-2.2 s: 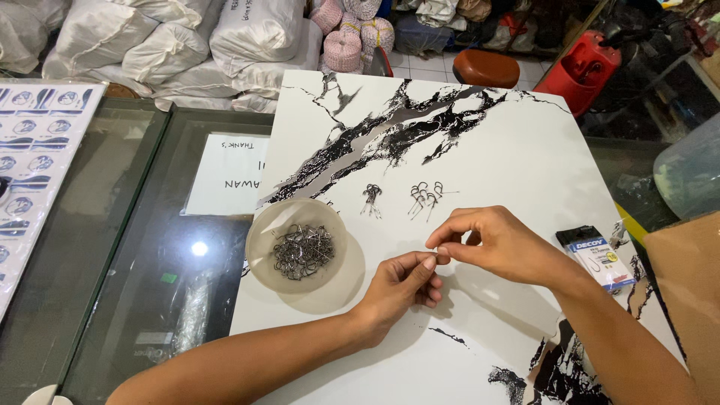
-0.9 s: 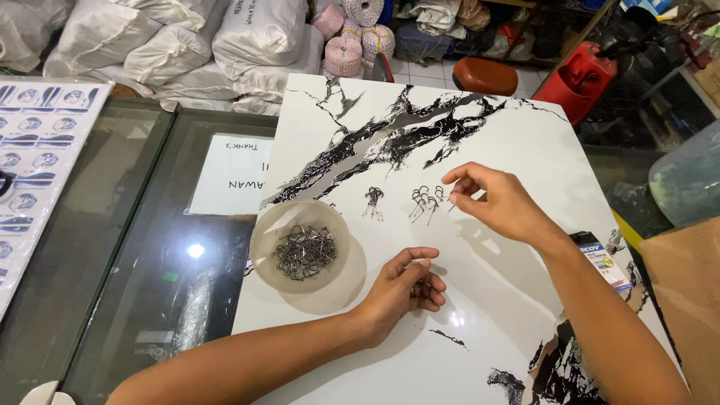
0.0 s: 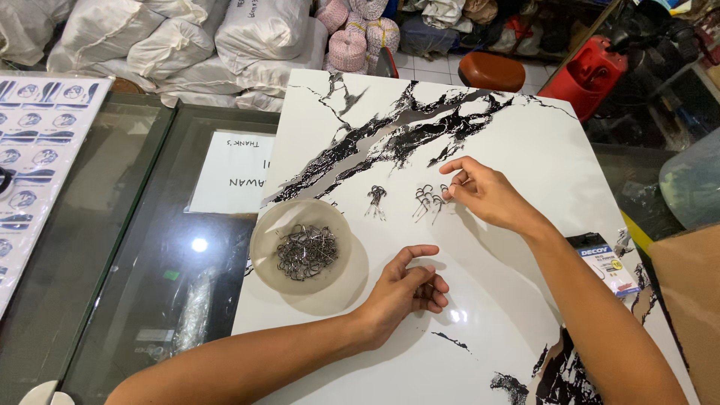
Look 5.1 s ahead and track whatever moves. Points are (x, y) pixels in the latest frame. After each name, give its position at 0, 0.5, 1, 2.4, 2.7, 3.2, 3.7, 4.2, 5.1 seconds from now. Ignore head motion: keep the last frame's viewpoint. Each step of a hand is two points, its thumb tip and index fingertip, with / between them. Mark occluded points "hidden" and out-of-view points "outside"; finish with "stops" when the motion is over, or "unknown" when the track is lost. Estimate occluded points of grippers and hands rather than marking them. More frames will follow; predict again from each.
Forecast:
dark metal fishing hook: hidden hidden hidden (432, 256) (434, 256) (433, 254) (433, 252) (430, 250) (465, 198)
left hand: (430, 269)/(437, 255) (429, 270)/(437, 257) (429, 272)/(438, 257) (435, 265)/(445, 275) (435, 265)/(443, 277) (433, 263)/(443, 274) (433, 262)/(444, 273) (436, 251)/(443, 262) (445, 222)/(447, 199)
right hand: (452, 187)/(441, 178) (444, 188)/(433, 178) (433, 183)/(423, 172) (434, 249)/(423, 241) (476, 198)/(460, 182) (464, 206)/(441, 179) (435, 200)/(406, 185) (433, 256)/(421, 248) (466, 199)/(462, 192)

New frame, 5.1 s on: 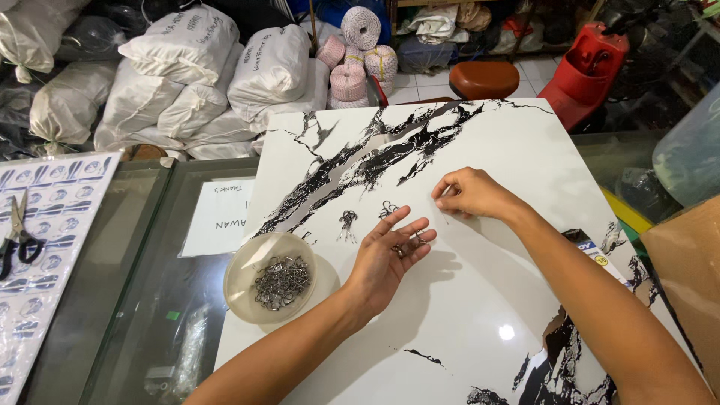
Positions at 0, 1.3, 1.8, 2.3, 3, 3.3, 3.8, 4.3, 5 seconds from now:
dark metal fishing hook: (417, 239) (427, 229) (446, 216) (444, 208) (445, 212) (441, 206) stops
left hand: (404, 236)/(409, 213) (421, 236)/(429, 221) (409, 236)/(419, 223) (400, 239)/(410, 223) (403, 241)/(413, 225) (402, 241)/(413, 225) (404, 243)/(414, 227) (402, 241)/(412, 226) (379, 215)/(412, 208)
right hand: (439, 210)/(436, 203) (434, 227)/(420, 221) (452, 211)/(440, 195) (447, 208)/(438, 195) (453, 210)/(441, 206) (451, 203)/(437, 198) (460, 195)/(446, 182) (443, 198)/(433, 181) (431, 208)/(418, 200)

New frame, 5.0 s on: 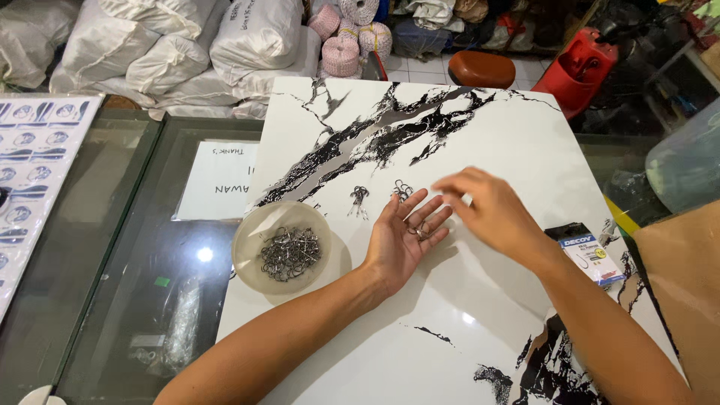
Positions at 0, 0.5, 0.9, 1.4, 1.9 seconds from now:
dark metal fishing hook: (417, 232) (426, 238) (447, 209) (458, 191) (476, 180)
left hand: (395, 196)/(427, 191) (411, 202)/(436, 200) (428, 212)/(439, 203) (456, 261)/(471, 248) (459, 267)/(477, 254)
right hand: (451, 192)/(438, 183) (434, 236)/(430, 232) (457, 212)/(451, 208) (463, 193)/(466, 196) (477, 179)/(474, 172)

